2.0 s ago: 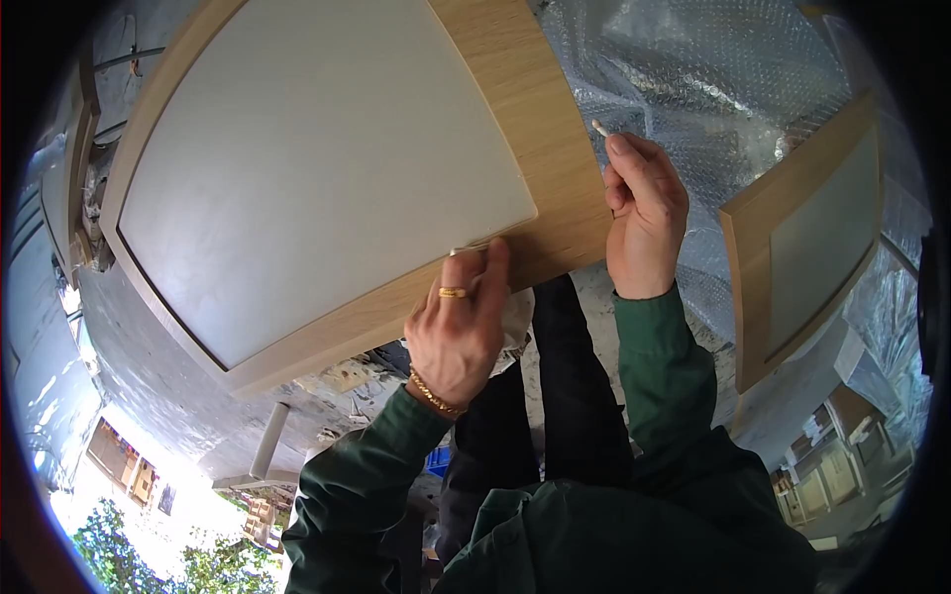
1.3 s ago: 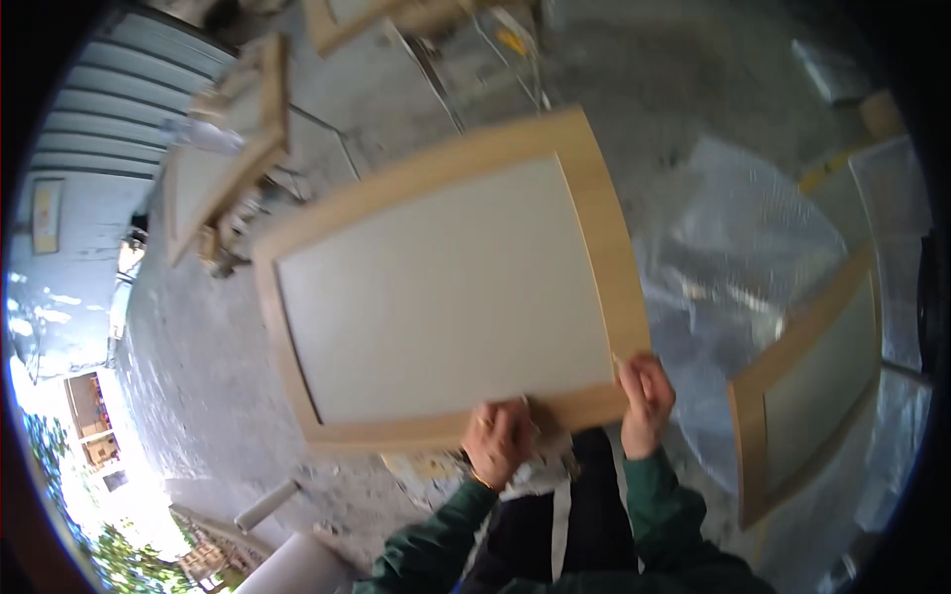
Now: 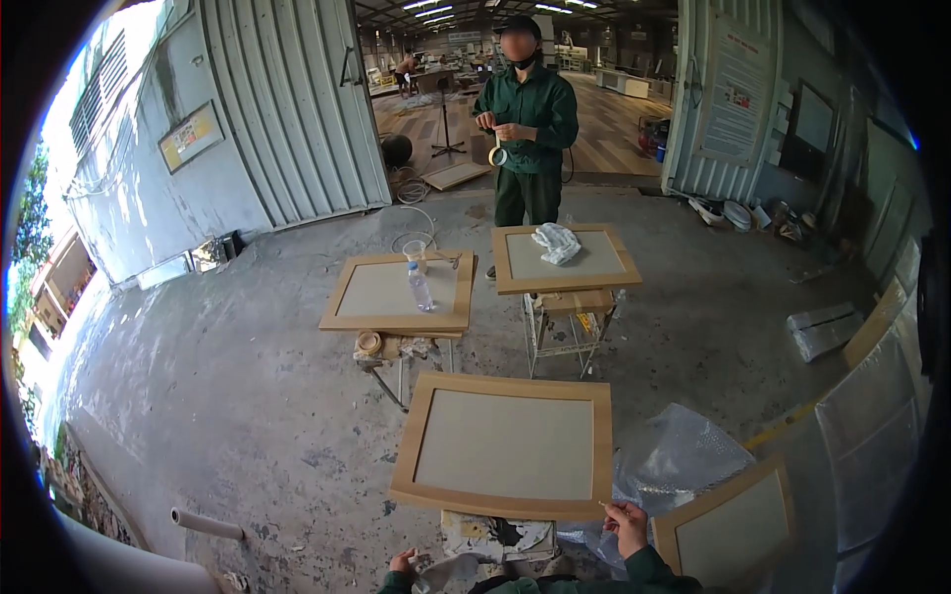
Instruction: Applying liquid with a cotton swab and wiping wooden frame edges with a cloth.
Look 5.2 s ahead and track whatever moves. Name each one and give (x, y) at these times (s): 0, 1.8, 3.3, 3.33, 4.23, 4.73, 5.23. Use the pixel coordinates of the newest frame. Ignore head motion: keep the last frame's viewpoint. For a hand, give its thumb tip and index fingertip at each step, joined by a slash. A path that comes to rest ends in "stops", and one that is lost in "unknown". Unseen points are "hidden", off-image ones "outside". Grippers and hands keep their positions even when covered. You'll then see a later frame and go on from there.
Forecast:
white cloth rag: (450, 573) (485, 544) (523, 527) (519, 524) (508, 503) (510, 520) (515, 528)
cotton swab: (603, 505) hidden hidden hidden (586, 467) (585, 479) (577, 492)
left hand: (415, 550)/(415, 546) (453, 516)/(462, 524) (455, 544)/(478, 549) (449, 540)/(470, 546) (500, 525)/(498, 489) (525, 544)/(525, 514) (513, 527)/(524, 513)
right hand: (610, 506)/(609, 509) (540, 484)/(530, 484) (561, 487)/(569, 460) (563, 484)/(570, 454) (550, 496)/(576, 444) (540, 511)/(575, 460) (535, 518)/(565, 471)

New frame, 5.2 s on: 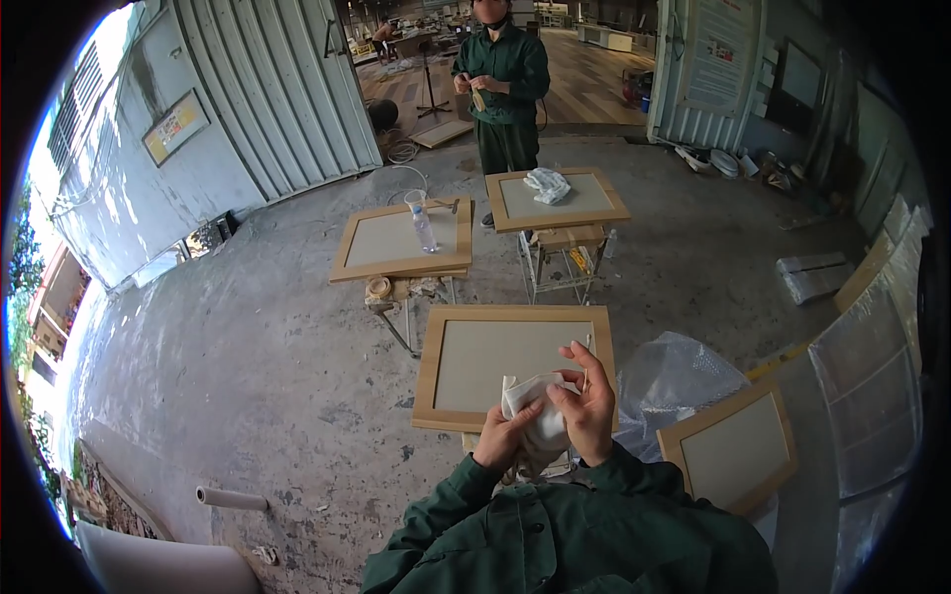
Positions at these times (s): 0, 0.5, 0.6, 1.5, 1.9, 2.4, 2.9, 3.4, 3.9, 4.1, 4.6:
white cloth rag: (536, 408) (524, 413) (525, 412) (533, 432) (523, 432) (507, 434) (538, 448) (515, 457) (530, 474) (547, 474) (559, 461)
cotton swab: (587, 361) (575, 372) (576, 372) (572, 373) (579, 369) (594, 388) (568, 388) (566, 391) (586, 394) (594, 397) (596, 395)
left hand: (535, 405)/(543, 395) (521, 405)/(530, 397) (520, 405)/(531, 397) (532, 427)/(537, 414) (526, 425)/(533, 421) (513, 436)/(518, 438) (542, 455)/(543, 451) (549, 461)/(562, 448) (560, 467)/(572, 459) (568, 466)/(573, 473) (562, 464)/(561, 463)
right hand: (554, 388)/(575, 343) (546, 411)/(563, 366) (547, 412)/(565, 367) (543, 408)/(557, 374) (555, 402)/(567, 370) (584, 411)/(582, 391) (555, 417)/(554, 394) (558, 412)/(552, 398) (575, 414)/(571, 402) (584, 417)/(577, 405) (586, 416)/(584, 402)

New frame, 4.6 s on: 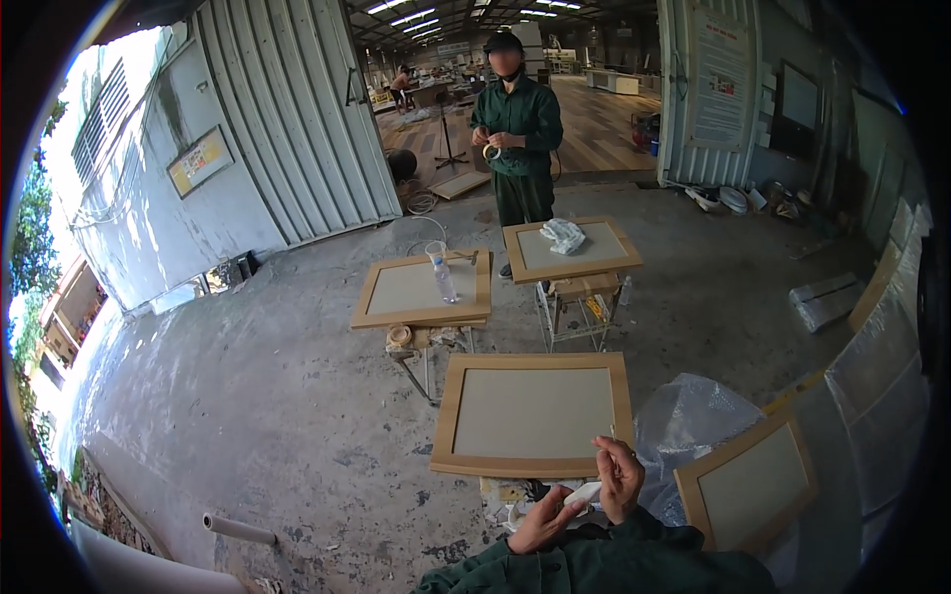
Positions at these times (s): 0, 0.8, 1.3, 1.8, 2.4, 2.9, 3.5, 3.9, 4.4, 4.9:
white cloth rag: (576, 497) (566, 496) (566, 493) (568, 495) (610, 454) (603, 449) (599, 444) (606, 444) (616, 440) (620, 442)
cotton swab: (612, 434) (595, 437) (590, 434) (591, 430) (615, 373) (623, 370) (617, 366) (622, 368) (636, 365) (640, 368)
left hand: (579, 501)/(578, 500) (575, 502)/(562, 490) (568, 496)/(570, 482) (587, 496)/(581, 499) (619, 452)/(608, 457) (615, 445)/(603, 453) (608, 441)/(599, 450) (614, 440)/(606, 449) (623, 435)/(615, 446) (627, 437)/(620, 447)
right hand: (603, 454)/(601, 440) (588, 456)/(584, 445) (579, 455)/(578, 444) (586, 453)/(582, 440) (619, 394)/(607, 382) (628, 385)/(616, 377) (622, 383)/(609, 374) (628, 382)/(615, 374) (641, 381)/(629, 372) (644, 385)/(632, 376)

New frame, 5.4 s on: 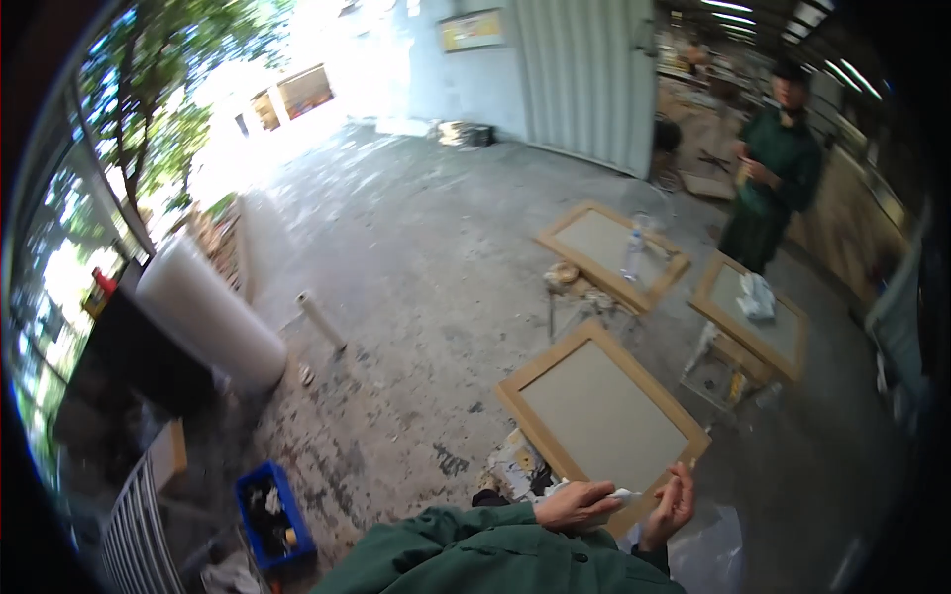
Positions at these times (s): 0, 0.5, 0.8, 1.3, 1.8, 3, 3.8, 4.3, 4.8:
white cloth rag: (612, 496) (596, 505) (593, 510) (604, 505) (607, 500) (600, 500) (621, 489) stops
cotton swab: (691, 468) (672, 471) (670, 475) (663, 479) (654, 482) (647, 481) (669, 485) stops
left hand: (617, 502)/(607, 505) (597, 505)/(596, 505) (596, 508)/(596, 506) (597, 505)/(602, 498) (596, 504)/(602, 489) (592, 497)/(590, 488) (616, 494)/(621, 487) stops
right hand: (677, 481)/(678, 466) (653, 487)/(657, 475) (650, 488)/(656, 476) (635, 495)/(649, 479) (618, 505)/(640, 483) (609, 507)/(633, 481) (628, 507)/(653, 483) stops

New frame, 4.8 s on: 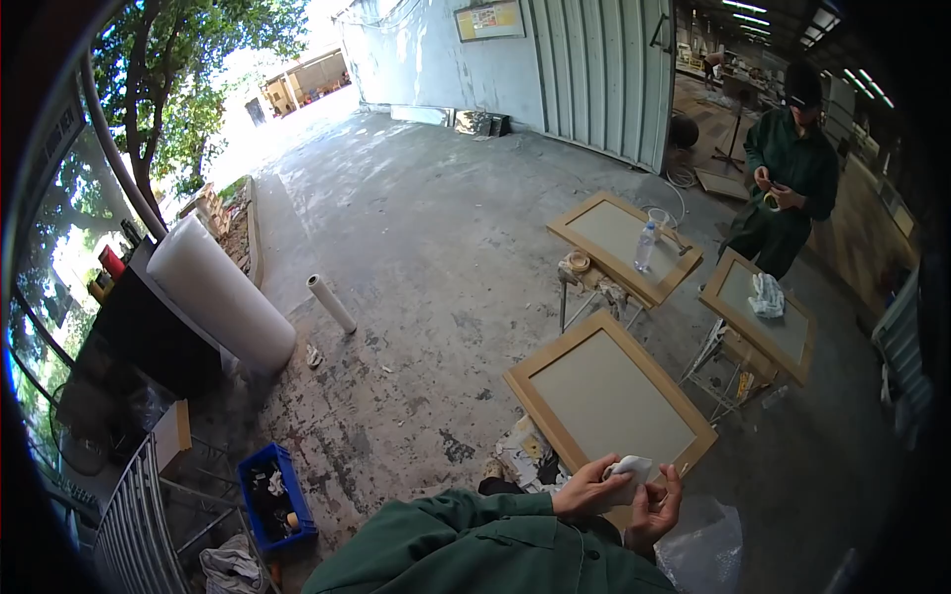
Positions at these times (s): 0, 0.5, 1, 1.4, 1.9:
white cloth rag: (630, 472) (613, 477) stops
cotton swab: (684, 469) (671, 471) stops
left hand: (626, 476)/(632, 468) (613, 473)/(615, 471) stops
right hand: (641, 490)/(671, 468) (627, 490)/(658, 469) (620, 492)/(650, 471) stops

